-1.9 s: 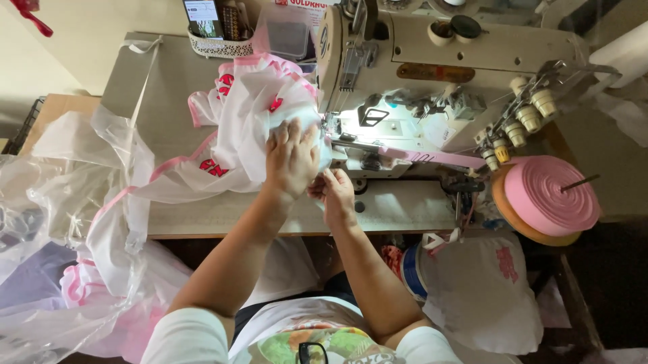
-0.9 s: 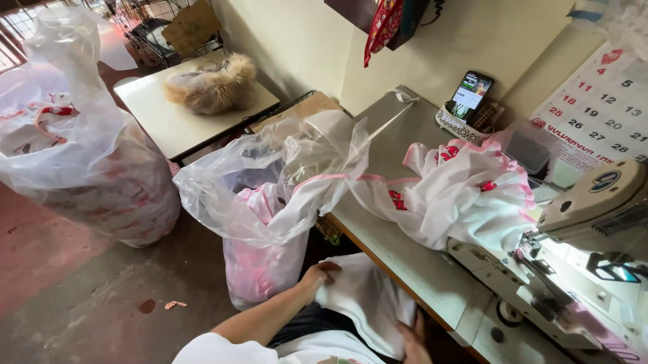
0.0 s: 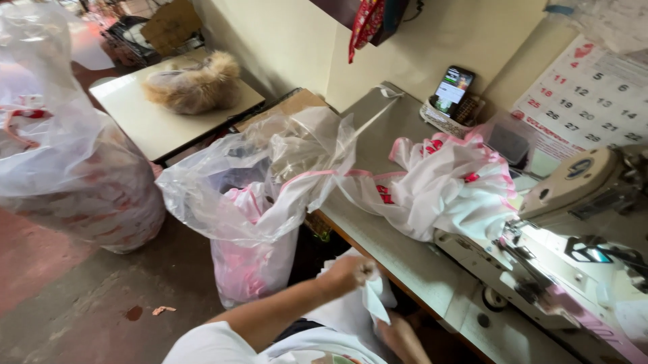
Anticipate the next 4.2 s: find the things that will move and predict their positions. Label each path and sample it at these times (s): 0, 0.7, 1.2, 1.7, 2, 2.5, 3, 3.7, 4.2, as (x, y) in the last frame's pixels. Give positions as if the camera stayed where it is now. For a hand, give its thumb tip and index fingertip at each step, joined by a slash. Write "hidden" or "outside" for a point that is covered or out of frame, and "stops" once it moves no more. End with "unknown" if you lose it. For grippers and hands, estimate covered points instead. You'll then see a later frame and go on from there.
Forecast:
white Hello Kitty fabric piece: (364, 298) (412, 251) (403, 248) (401, 247) (405, 249) (421, 263) (439, 261) (426, 260) (437, 237)
left hand: (359, 277)/(362, 279) (468, 249)/(483, 236) (476, 257)/(489, 243) (492, 251)/(496, 233) (484, 264)/(491, 259) (482, 255)/(495, 251) (402, 281)/(411, 279) (401, 244)/(415, 229) (474, 239)/(487, 227)
right hand: (376, 316)/(374, 322) (490, 258)/(470, 255) (452, 270)/(450, 267) (467, 267)/(463, 266) (481, 255)/(476, 252) (443, 276)/(442, 275) (475, 280)/(479, 274) (481, 268)/(478, 264) (473, 249)/(472, 250)

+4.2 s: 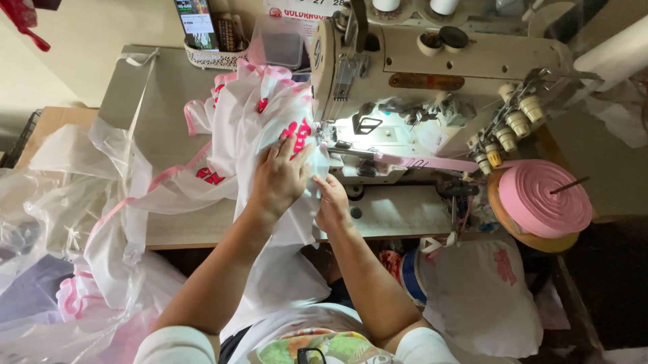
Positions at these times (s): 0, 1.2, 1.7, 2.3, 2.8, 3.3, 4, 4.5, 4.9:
white Hello Kitty fabric piece: (278, 187) (282, 167) (258, 169) (279, 166) (299, 167) (283, 134) (235, 150) (253, 121) (253, 121)
white Hello Kitty fabric piece: hidden hidden hidden hidden hidden hidden hidden (261, 279) (264, 229)
left hand: (307, 165)/(309, 147) (249, 121)/(222, 100) (317, 167)/(321, 147) (317, 168)/(325, 156) (277, 205)/(285, 203) (311, 167)/(310, 149) (238, 170)/(241, 154) (252, 271)/(254, 276) (205, 179)/(200, 173)
right hand: (312, 175)/(312, 175) (299, 190)/(298, 182) (305, 193)/(303, 186) (317, 187)/(316, 187) (333, 184)/(329, 183) (313, 171)/(318, 178) (317, 244)/(318, 251) (265, 299)/(276, 290) (324, 174)/(323, 163)

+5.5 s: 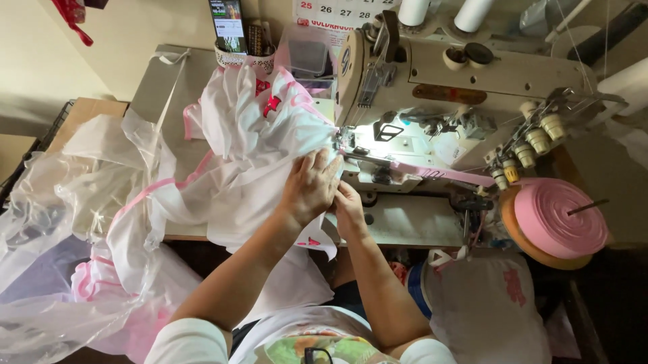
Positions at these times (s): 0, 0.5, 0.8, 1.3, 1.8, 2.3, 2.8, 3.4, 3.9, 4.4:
white Hello Kitty fabric piece: (268, 202) (276, 201) (291, 216) (313, 197) (289, 193) (294, 176) (290, 168) (297, 174) (306, 169) (299, 137)
left hand: (336, 176)/(341, 156) (341, 182)/(341, 173) (331, 178)/(341, 169) (294, 229)/(297, 231) (325, 169)/(329, 153) (323, 139)/(315, 118) (332, 180)/(333, 168) (324, 172)/(338, 169) (276, 180)/(287, 174) (330, 163)/(329, 143)
right hand: (328, 186)/(326, 187) (336, 176)/(328, 177) (323, 204)/(323, 205) (345, 186)/(343, 193) (330, 178)/(329, 181) (322, 184)/(323, 198) (323, 190)/(324, 187) (328, 192)/(323, 191) (344, 186)/(342, 186) (335, 178)/(332, 183)

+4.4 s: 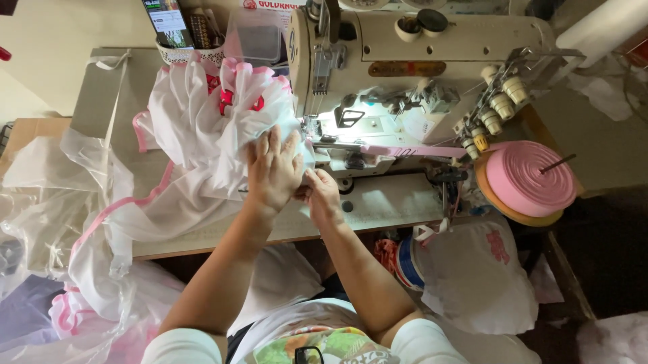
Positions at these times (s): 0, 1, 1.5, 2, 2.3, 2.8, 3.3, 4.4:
white Hello Kitty fabric piece: (184, 109) (164, 150) outside (31, 334) hidden hidden hidden hidden
white Hello Kitty fabric piece: (218, 113) (191, 143) (158, 230) (152, 263) (2, 258) (70, 312) (83, 301) (83, 301)
white Hello Kitty fabric piece: (261, 131) (262, 119) (216, 142) (213, 158) (179, 162) (124, 146) (129, 168) (129, 168)
white Hello Kitty fabric piece: hidden hidden hidden hidden hidden hidden (252, 285) (254, 215)
left hand: (298, 155)/(294, 133) (188, 131)/(171, 128) outside (134, 233)/(120, 188) outside (31, 293)/outside (239, 289)/(241, 293) (302, 174)/(302, 152)
right hand: (306, 169)/(303, 175) (305, 203)/(304, 205) (184, 224)/(165, 191) (116, 201)/(115, 199) (194, 207)/(173, 170) (192, 154)/(199, 140) (256, 319)/(264, 298) (292, 197)/(290, 197)

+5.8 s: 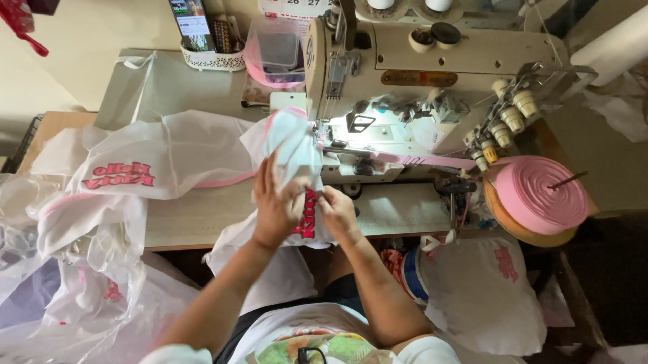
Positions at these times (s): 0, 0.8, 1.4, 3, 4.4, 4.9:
white Hello Kitty fabric piece: (283, 192) (266, 180) (265, 173) (279, 125) hidden hidden
white Hello Kitty fabric piece: hidden hidden hidden hidden (275, 279) (257, 282)
left hand: (304, 186)/(305, 180) (308, 153)/(307, 132) (310, 171)/(314, 160) (308, 156)/(307, 138) unknown
right hand: (320, 198)/(315, 198) (313, 173)/(311, 179) (303, 189)/(302, 191) (316, 179)/(314, 182) (296, 292)/(293, 293) (256, 314)/(254, 295)

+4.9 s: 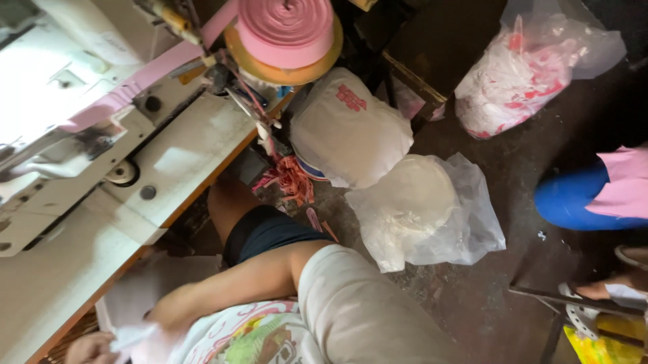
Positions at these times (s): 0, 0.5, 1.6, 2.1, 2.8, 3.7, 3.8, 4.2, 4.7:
white Hello Kitty fabric piece: (137, 329) (118, 331) (8, 302) outside outside (30, 270) (38, 267) (28, 250) outside
right hand: (157, 355)/(153, 335) (151, 323)/(120, 313) (68, 231)/(69, 229) (28, 228)/(18, 220) (11, 210)/outside (77, 228)/(79, 233) (90, 225)/(90, 227) (10, 212)/(12, 214) (38, 198)/(42, 207)

